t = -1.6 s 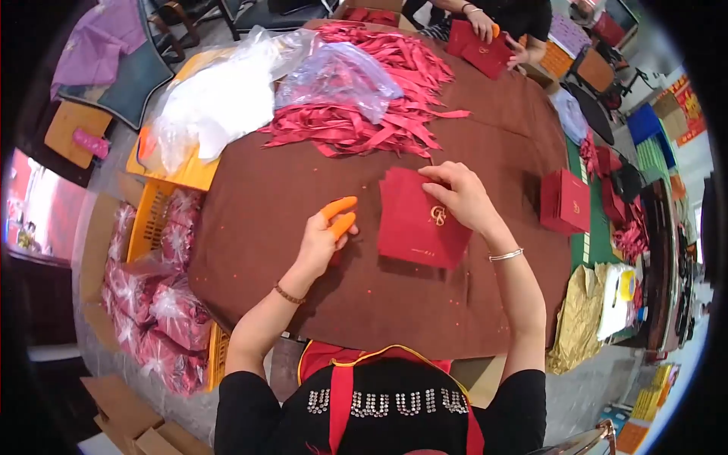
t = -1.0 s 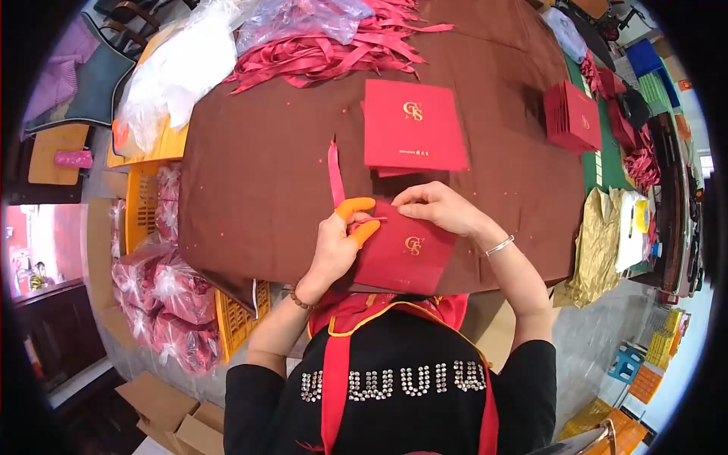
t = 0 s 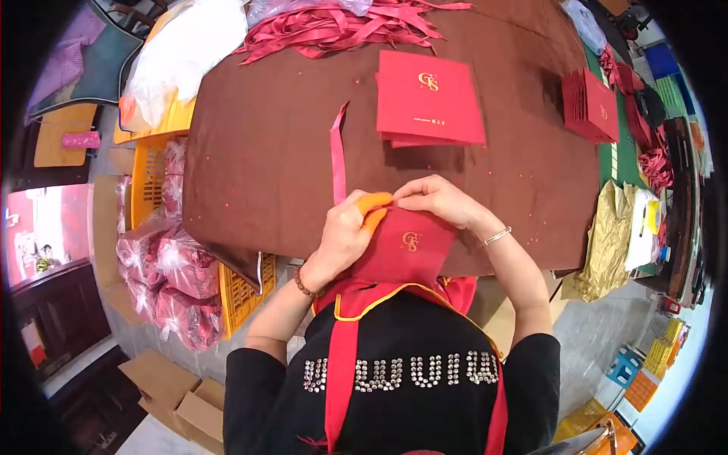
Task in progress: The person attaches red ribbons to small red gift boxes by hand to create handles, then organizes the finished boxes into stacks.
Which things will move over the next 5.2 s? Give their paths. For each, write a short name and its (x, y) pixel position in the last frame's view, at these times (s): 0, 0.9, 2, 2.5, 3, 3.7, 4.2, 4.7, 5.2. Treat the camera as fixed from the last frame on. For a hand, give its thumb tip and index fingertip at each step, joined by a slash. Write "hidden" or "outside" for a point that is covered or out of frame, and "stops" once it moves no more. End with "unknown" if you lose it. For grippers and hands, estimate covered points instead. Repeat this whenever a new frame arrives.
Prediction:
red paper gift bag with gold logo: (404, 246) (404, 251) (407, 253) (411, 258) (409, 253) (420, 264) (421, 258) (410, 249) (407, 250)
red satin ribbon: (338, 163) (342, 169) (337, 173) (339, 173) (342, 158) (352, 171) (355, 174) (350, 150) (341, 198)
left hand: (380, 211)/(385, 198) (379, 219)/(384, 179) (386, 220)/(393, 180) (390, 230)/(394, 204) (384, 211)/(388, 200) (393, 232)/(395, 229) (390, 232)/(390, 235) (380, 195)/(384, 179) (330, 136)/(332, 131)
right hand: (401, 204)/(393, 204) (404, 216)/(395, 211) (404, 216)/(395, 208) (401, 218)/(394, 209) (413, 220)/(394, 220) (416, 236)/(405, 234) (432, 232)/(428, 225) (423, 216)/(417, 210) (418, 213)/(411, 205)

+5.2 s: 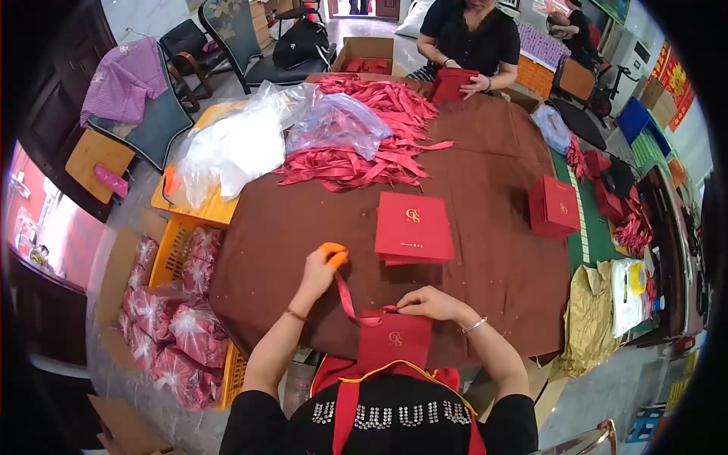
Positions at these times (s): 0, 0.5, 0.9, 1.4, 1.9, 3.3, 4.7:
red satin ribbon: (346, 300) (386, 309) (358, 327) (387, 303) hidden (358, 317) (392, 331)
left hand: (341, 253)/(343, 250) (378, 311)/(388, 303) (398, 335)/(402, 327) (383, 323)/(384, 316) (382, 323)/(383, 318) (398, 327)/(400, 321) (389, 319)/(389, 314)
right hand: (403, 313)/(399, 308) (398, 311)/(396, 307) (402, 306)/(401, 298) (407, 326)/(406, 317) (414, 332)/(411, 316) (417, 327)/(414, 326) (410, 336)/(408, 328)

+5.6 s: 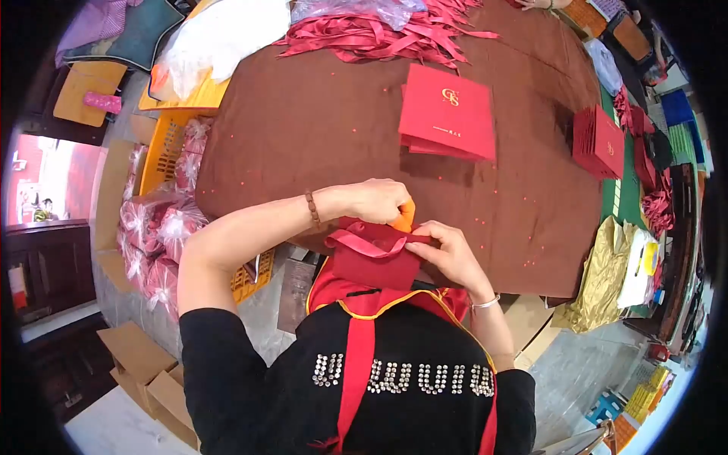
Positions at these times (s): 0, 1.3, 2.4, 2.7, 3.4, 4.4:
red paper gift bag with gold logo: (375, 257) (383, 258) (389, 246) (398, 250) stops
red satin ribbon: (364, 246) (378, 263) (398, 218) (412, 218) (409, 215) (395, 191)
left hand: (399, 229)/(401, 226) (417, 190)/(421, 199) (393, 140)/(393, 126) (399, 236)/(399, 218) (387, 210)/(401, 189) (374, 218)/(382, 195)
right hand: (413, 245)/(413, 236) (410, 249)/(410, 236) (415, 247)/(422, 230) (416, 240)/(424, 223) (425, 244)/(428, 224) (400, 226)/(400, 218)

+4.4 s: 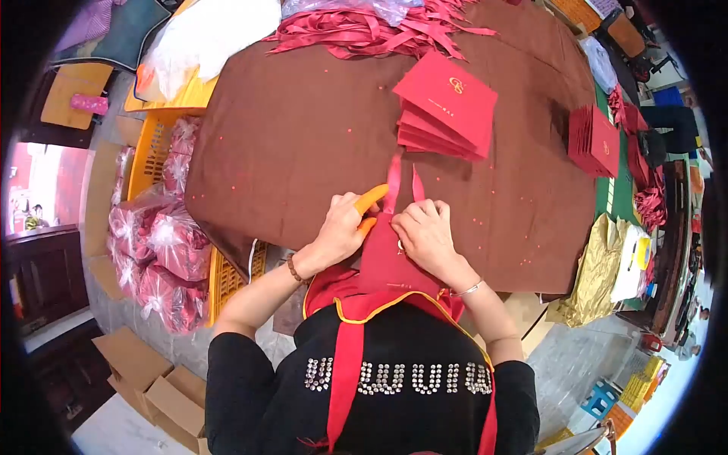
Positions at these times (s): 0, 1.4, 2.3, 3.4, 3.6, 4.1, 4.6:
red paper gift bag with gold logo: (397, 257) (394, 264) (383, 269) (371, 262) (368, 264) (369, 263) (430, 239)
red satin ribbon: (392, 193) (415, 197) (387, 207) (381, 234) (376, 235) (379, 235) (434, 222)
left hand: (371, 222)/(380, 198) (379, 219)/(381, 215) (364, 222)/(366, 217) (414, 208)/(395, 199) (415, 209)/(408, 198) (417, 190)/(424, 174) (376, 244)/(389, 214)
right hand: (398, 229)/(398, 222) (395, 237)/(400, 235) (381, 241)/(387, 236) (407, 248)/(406, 231) (402, 247)/(400, 228) (399, 248)/(397, 227) (464, 249)/(484, 231)

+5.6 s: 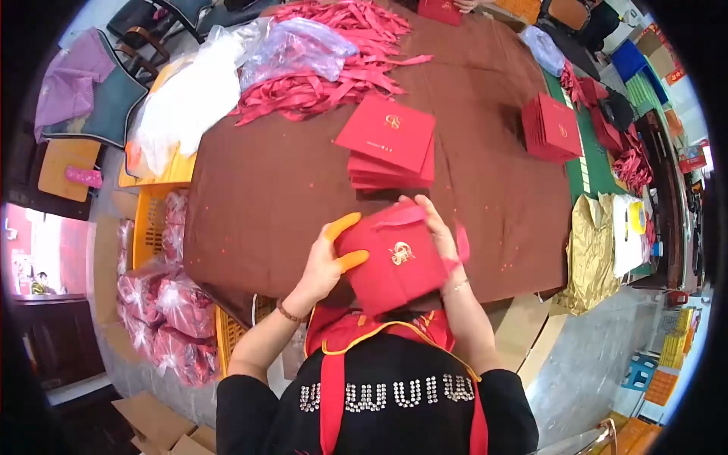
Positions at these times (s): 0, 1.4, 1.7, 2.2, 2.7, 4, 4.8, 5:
red paper gift bag with gold logo: (394, 258) (389, 265) (382, 267) (389, 264) (388, 266) (380, 283) (384, 289) (384, 292)
red satin ribbon: (400, 216) (374, 231) (437, 227) (408, 207) (406, 208) (373, 228) (369, 225) (367, 231)
red satin ribbon: hidden (299, 187) (306, 170) (246, 231) (272, 249) (291, 259) (299, 261) (302, 264)
left hand: (365, 256)/(356, 216) (269, 230)/(268, 218) (306, 180)/(298, 170) (321, 156)/(317, 151) (345, 222)/(350, 211) (359, 263)/(359, 253) (367, 260)/(369, 244) (369, 269)/(376, 253)
right hand: (437, 212)/(425, 206) (405, 240)/(404, 223) (376, 218)/(374, 210) (412, 231)/(414, 229) (412, 237)/(410, 228) (385, 251)/(377, 251) (381, 253)/(374, 256) (379, 256)/(373, 254)

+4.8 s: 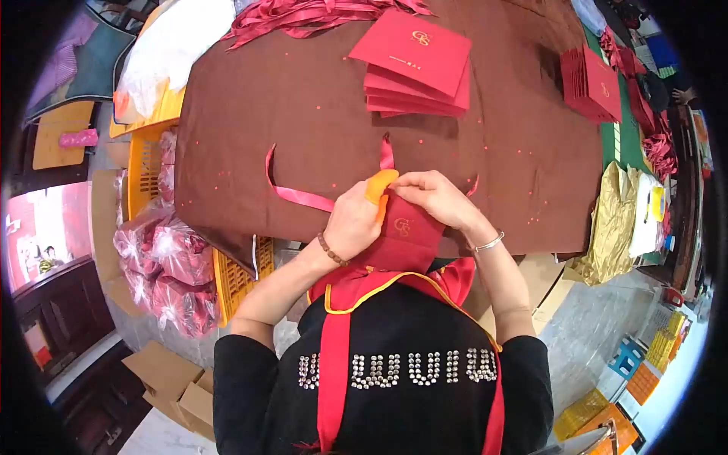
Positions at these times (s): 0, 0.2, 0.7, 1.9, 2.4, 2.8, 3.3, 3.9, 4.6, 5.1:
red satin ribbon: (387, 156) (384, 162) (385, 156) (403, 179) (397, 165) (395, 167) (392, 167) (386, 168) (390, 167) (382, 165)
red satin ribbon: (300, 198) (304, 200) (292, 196) (371, 210) (325, 200) (320, 202) (308, 220) (392, 227) (397, 213) (382, 242)
left hand: (383, 198)/(387, 179) (385, 208)/(394, 189) (388, 200)/(396, 177) (384, 196)/(383, 197) (307, 158)/(291, 146) (305, 169)/(296, 157) (259, 202)/(257, 182) (399, 333)/(421, 323) (415, 271)/(435, 263) (412, 198)/(421, 184)
right hand: (399, 190)/(390, 192) (398, 194)/(390, 190) (409, 192)/(395, 191) (421, 176)/(419, 170) (454, 201)/(453, 192) (444, 211)/(445, 197) (426, 215)/(428, 197) (401, 243)/(382, 235) (458, 212)/(449, 196) (449, 221)/(445, 210)

